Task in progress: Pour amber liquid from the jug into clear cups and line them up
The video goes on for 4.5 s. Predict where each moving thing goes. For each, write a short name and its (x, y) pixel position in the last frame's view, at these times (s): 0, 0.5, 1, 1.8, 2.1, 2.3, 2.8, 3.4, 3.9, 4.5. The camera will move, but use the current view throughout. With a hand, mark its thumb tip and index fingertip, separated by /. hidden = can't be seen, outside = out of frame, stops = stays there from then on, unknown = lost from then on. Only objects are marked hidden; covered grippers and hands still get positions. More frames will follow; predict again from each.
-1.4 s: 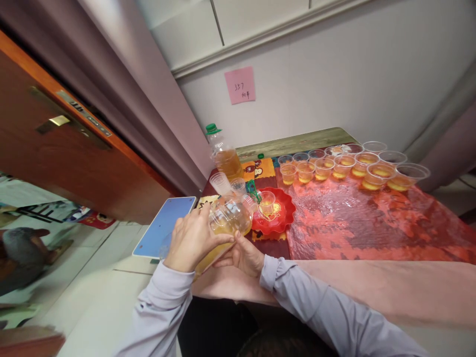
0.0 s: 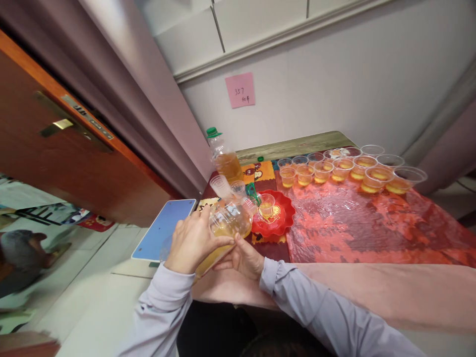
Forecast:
clear jug with green handle: (217, 232) (218, 232) (219, 232) (199, 236) (197, 239) (198, 237) (202, 232) stops
clear plastic cup: (266, 205) (266, 205) (266, 205) (266, 205) (266, 205) (266, 205) (266, 205) (266, 205) (264, 195) (348, 179)
left hand: (230, 236)/(212, 213) (229, 234)/(213, 210) (231, 233)/(214, 208) (207, 246)/(178, 231) (210, 251)/(186, 237) (210, 252)/(193, 238) (211, 252)/(194, 238) (213, 249)/(195, 236) stops
right hand: (237, 233)/(213, 241) (238, 232)/(213, 242) (238, 231)/(216, 240) (227, 243)/(225, 228) (224, 249)/(224, 232) (226, 248)/(227, 234) (266, 199)/(271, 192) (260, 213)/(260, 196) (262, 195)/(265, 174) (340, 177)/(354, 155)

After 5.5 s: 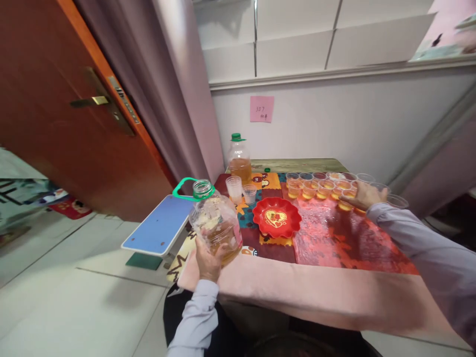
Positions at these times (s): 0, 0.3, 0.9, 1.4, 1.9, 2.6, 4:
clear jug with green handle: (216, 226) (217, 226) (219, 227) (219, 227) (218, 225) (216, 224) (230, 227)
clear plastic cup: hidden (233, 185) (233, 187) (233, 185) (267, 195) (275, 210) (275, 210)
left hand: (225, 242)/(206, 229) (226, 243)/(208, 231) (227, 245)/(207, 230) (227, 246)/(207, 230) (228, 244)/(208, 229) (226, 242)/(207, 229) (239, 238)/(212, 216)
right hand: (339, 194)/(348, 187) (299, 190)/(299, 189) (234, 185)/(235, 187) (234, 186)/(236, 186) (270, 199)/(269, 200) (283, 211)/(286, 199) (240, 245)/(227, 235)

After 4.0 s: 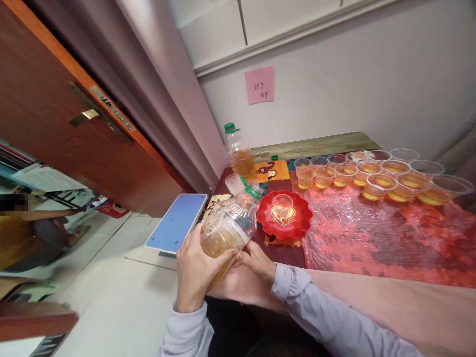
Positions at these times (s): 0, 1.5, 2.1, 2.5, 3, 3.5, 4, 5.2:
clear jug with green handle: (225, 233) (232, 228) stops
left hand: (234, 246)/(206, 223) (241, 236)/(221, 213) (243, 233)/(223, 210) (243, 233)/(223, 210) (243, 231)/(224, 207) (244, 232)/(224, 207) (246, 233)/(224, 209) (245, 233)/(223, 204)
right hand: (234, 256)/(226, 240) (249, 241)/(231, 243) (251, 238)/(231, 240) stops

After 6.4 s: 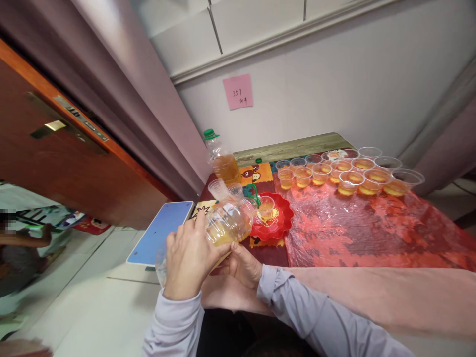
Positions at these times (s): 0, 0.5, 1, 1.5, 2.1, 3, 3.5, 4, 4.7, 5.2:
clear jug with green handle: (216, 233) (217, 228) (190, 244) (194, 241) (195, 241) (193, 238) (193, 239) (196, 239) (197, 243) (197, 244)
clear plastic cup: (266, 207) (266, 207) (266, 207) (266, 207) (267, 208) (309, 182) (326, 184) (328, 186) stops
left hand: (227, 239)/(206, 217) (224, 240)/(196, 212) (197, 252)/(177, 239) (199, 256)/(179, 241) (202, 260)/(181, 242) (203, 256)/(181, 241) (203, 256)/(181, 241) (205, 257)/(182, 241) (202, 262)/(181, 245) (203, 264)/(182, 245)
right hand: (233, 243)/(214, 247) (227, 247)/(224, 233) (223, 253)/(217, 237) (234, 237)/(235, 238) (258, 213)/(267, 198) (300, 185)/(312, 176) (317, 183)/(332, 177) (316, 178)/(328, 169) (235, 198)/(234, 198) (235, 196)/(237, 196)

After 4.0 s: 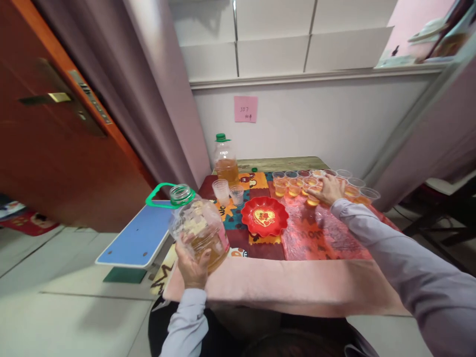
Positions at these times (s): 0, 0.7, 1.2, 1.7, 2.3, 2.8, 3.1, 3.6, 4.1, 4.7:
clear jug with green handle: (199, 231) (200, 235) (201, 235) (201, 235) (200, 232) (200, 231) (196, 234) (213, 224) (219, 228) (221, 227)
clear plastic cup: (237, 194) (234, 197) (235, 196) (237, 192) (263, 209) stops
left hand: (209, 248)/(183, 233) (207, 252)/(182, 236) (207, 253)/(182, 237) (207, 252)/(182, 237) (208, 249)/(183, 233) (208, 249)/(183, 232) (210, 249)/(178, 231) (222, 234)/(192, 212) (231, 237)/(213, 206) (237, 235)/(220, 203)
right hand: (306, 187)/(315, 182) (236, 198)/(234, 198) (236, 197)/(236, 197) (240, 194)/(239, 194) (269, 210)/(269, 211) (265, 213)/(266, 201) (219, 245)/(224, 225) (227, 242)/(225, 224) (233, 236)/(220, 229) (239, 233)/(217, 236)

